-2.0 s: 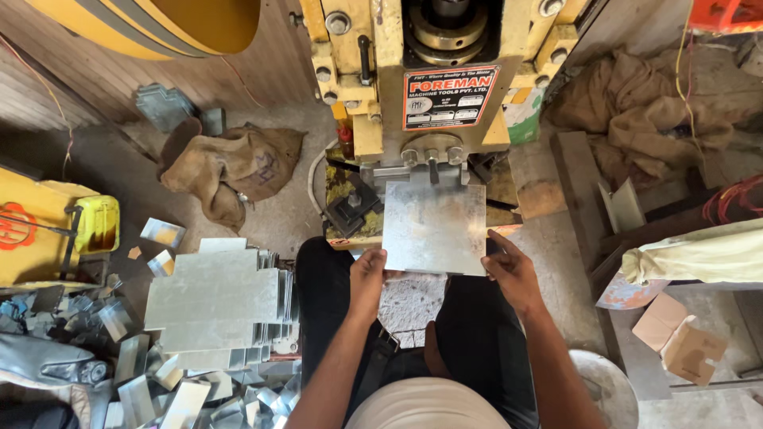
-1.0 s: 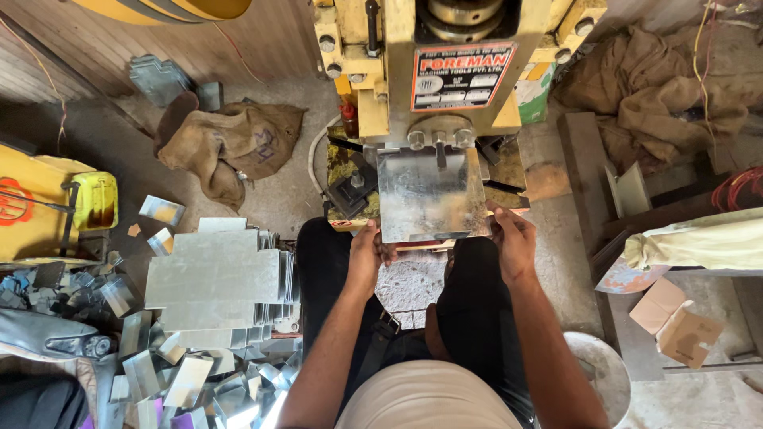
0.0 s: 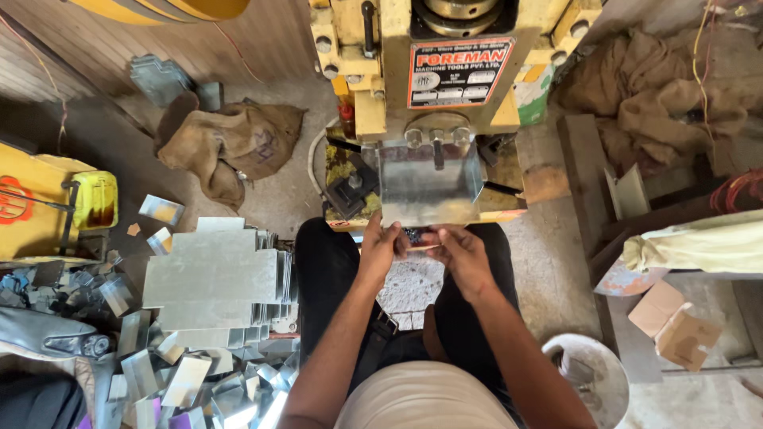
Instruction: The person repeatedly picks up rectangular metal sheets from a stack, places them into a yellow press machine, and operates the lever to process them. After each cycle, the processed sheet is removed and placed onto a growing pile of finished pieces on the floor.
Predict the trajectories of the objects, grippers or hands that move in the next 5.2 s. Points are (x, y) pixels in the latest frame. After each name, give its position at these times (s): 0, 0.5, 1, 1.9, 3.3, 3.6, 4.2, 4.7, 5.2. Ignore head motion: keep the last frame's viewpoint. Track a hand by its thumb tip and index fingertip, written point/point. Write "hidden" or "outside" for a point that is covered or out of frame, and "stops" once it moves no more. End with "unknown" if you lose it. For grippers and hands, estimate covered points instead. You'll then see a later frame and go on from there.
notched galvanized metal sheet: (429, 186) (434, 185) (438, 169) (434, 185) (439, 211) (394, 230) hidden hidden hidden
notched galvanized metal sheet: (211, 280) (211, 280) (211, 280) (211, 280) (211, 280) (211, 280) (211, 280) (180, 294) (407, 251)
left hand: (397, 223)/(392, 206) (404, 236)/(397, 215) (434, 215)/(433, 226) (405, 221)/(386, 194) (410, 257)/(392, 234) (372, 274)/(391, 273) (238, 262)/(204, 255) (154, 321)/(139, 328) (363, 247)/(365, 240)
right hand: (444, 231)/(434, 228) (445, 225)/(438, 230) (460, 224)/(453, 229) (458, 218)/(486, 181) (480, 219)/(486, 216) (428, 249)/(440, 233) (372, 266)/(363, 264) (405, 264)/(397, 264) (448, 279)/(441, 251)

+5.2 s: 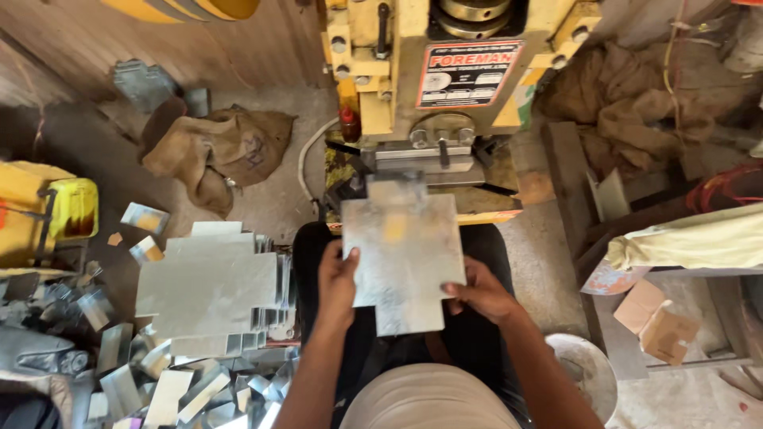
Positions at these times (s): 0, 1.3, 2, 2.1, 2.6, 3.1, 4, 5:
notched galvanized metal sheet: (402, 254) (445, 204) (450, 208) (445, 204) (439, 204) (438, 198) (460, 194) (436, 186)
left hand: (357, 250)/(358, 243) (368, 217)/(390, 220) (418, 240)/(415, 222) (412, 231)/(410, 223) (398, 232)/(396, 216) (379, 221)/(399, 229) (410, 227)/(420, 226) (422, 257)/(425, 259)
right hand: (444, 281)/(434, 254) (523, 203)/(492, 193) (457, 310)/(441, 308) (488, 280)/(475, 270) (488, 232)/(492, 211) (504, 205)/(488, 203) (477, 229)/(471, 215) (445, 225)/(439, 226)

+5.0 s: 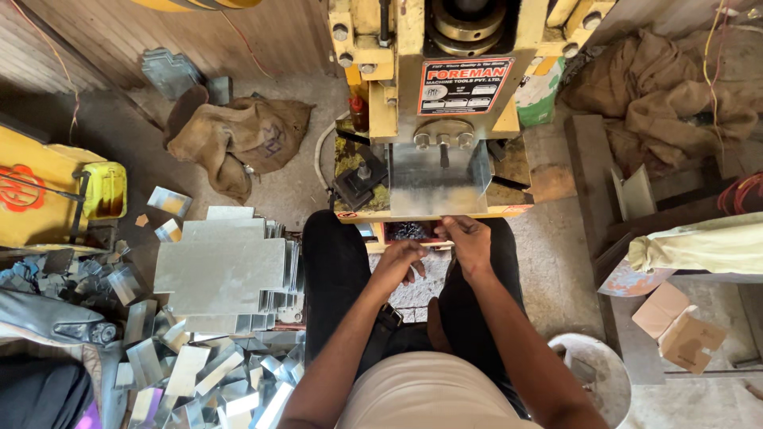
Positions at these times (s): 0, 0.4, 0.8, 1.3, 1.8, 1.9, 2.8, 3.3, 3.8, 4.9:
notched galvanized metal sheet: (439, 179) (439, 163) (451, 228) (436, 172) (438, 165) (440, 166) (450, 207) (334, 267) hidden hidden
left hand: (421, 250)/(425, 252) (442, 177)/(445, 195) (404, 217)/(410, 229) (407, 199)/(385, 174) (406, 196)/(386, 173) (405, 192)/(376, 176) (421, 272)/(405, 249) (306, 293)/(310, 290) (219, 340)/(228, 327) (197, 310)/(179, 311)
right hand: (446, 218)/(441, 220) (488, 214)/(464, 221) (499, 202)/(471, 194) (459, 202)/(486, 177) (464, 195)/(486, 173) (465, 192)/(489, 171) (494, 209)/(501, 199) (370, 272)/(366, 241) (352, 283)/(344, 277) (426, 269)/(417, 266)

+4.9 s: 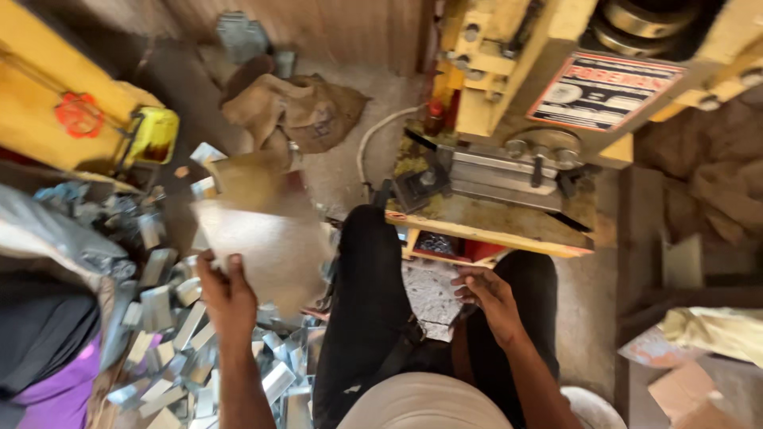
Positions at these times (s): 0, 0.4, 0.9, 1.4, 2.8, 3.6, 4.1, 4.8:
notched galvanized metal sheet: (260, 235) (485, 261) (509, 227) (512, 222) (491, 225) (503, 218) (510, 215) (518, 209)
left hand: (238, 264)/(220, 260) (442, 249)/(440, 244) (457, 251)/(458, 244) (460, 242)/(460, 228) (474, 258)/(474, 240) (449, 230)/(457, 223) (429, 217)/(451, 219) (463, 226)/(473, 219)
right hand: (468, 282)/(459, 276) (531, 307)/(539, 267) (553, 268)/(567, 246) (566, 257)/(566, 237) (561, 319)/(547, 312) (558, 247)/(559, 232) (586, 241)/(564, 230) (527, 252)/(525, 237)

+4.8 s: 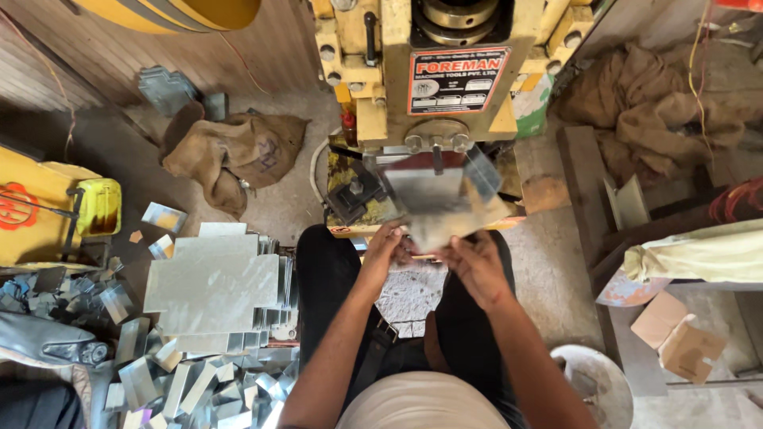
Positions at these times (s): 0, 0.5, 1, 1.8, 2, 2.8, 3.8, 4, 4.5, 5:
notched galvanized metal sheet: (444, 200) (434, 197) (433, 191) (449, 232) (435, 190) (435, 184) (344, 242) (199, 324) hidden hidden
notched galvanized metal sheet: (212, 284) (212, 284) (212, 284) (212, 284) (212, 284) (212, 284) (212, 284) (212, 284) (212, 284) (189, 300)
left hand: (397, 229)/(408, 219) (390, 238)/(392, 220) (417, 249)/(424, 242) (374, 222)/(395, 225) (416, 238)/(385, 210) (397, 211)/(377, 195) (397, 280)/(398, 269) (390, 274)/(384, 259) (229, 293)/(200, 283) (173, 334)/(164, 335)
right hand: (458, 239)/(456, 225) (442, 237)/(438, 241) (441, 243)/(437, 240) (504, 219)/(500, 191) (460, 221)/(487, 188) (461, 211)/(484, 186) (391, 241)/(395, 229) (310, 315)/(298, 283) (412, 258)/(404, 249) (440, 261)/(435, 253)

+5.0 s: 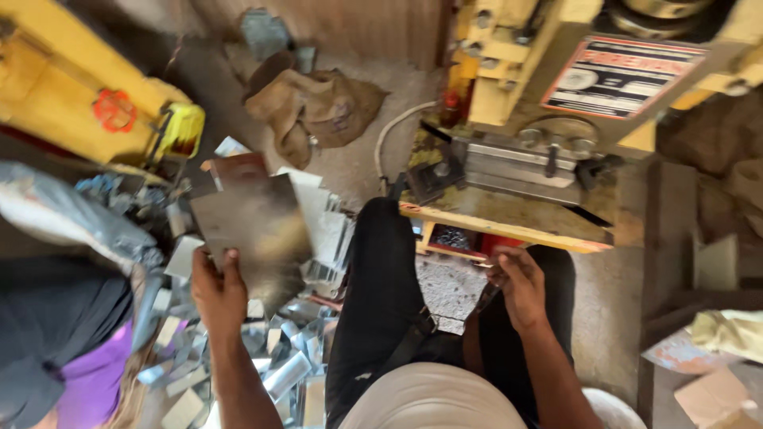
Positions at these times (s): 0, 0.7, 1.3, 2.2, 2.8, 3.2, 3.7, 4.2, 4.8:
notched galvanized metal sheet: (253, 229) (507, 223) (511, 208) (509, 215) (510, 198) (507, 201) (517, 191) (525, 204) (504, 192)
left hand: (233, 256)/(223, 255) (464, 238)/(465, 237) (459, 214)/(466, 216) (491, 241)/(480, 217) (459, 230)/(467, 229) (446, 211)/(456, 225) (436, 202)/(461, 207) (478, 224)/(484, 216) (472, 240)/(480, 240)
right hand: (500, 258)/(495, 249) (555, 263)/(562, 242) (577, 239)/(567, 231) (536, 333)/(506, 325) (563, 241)/(570, 222) (576, 230)/(562, 220) (609, 211)/(576, 204) (529, 239)/(536, 227) (513, 232)/(506, 234)

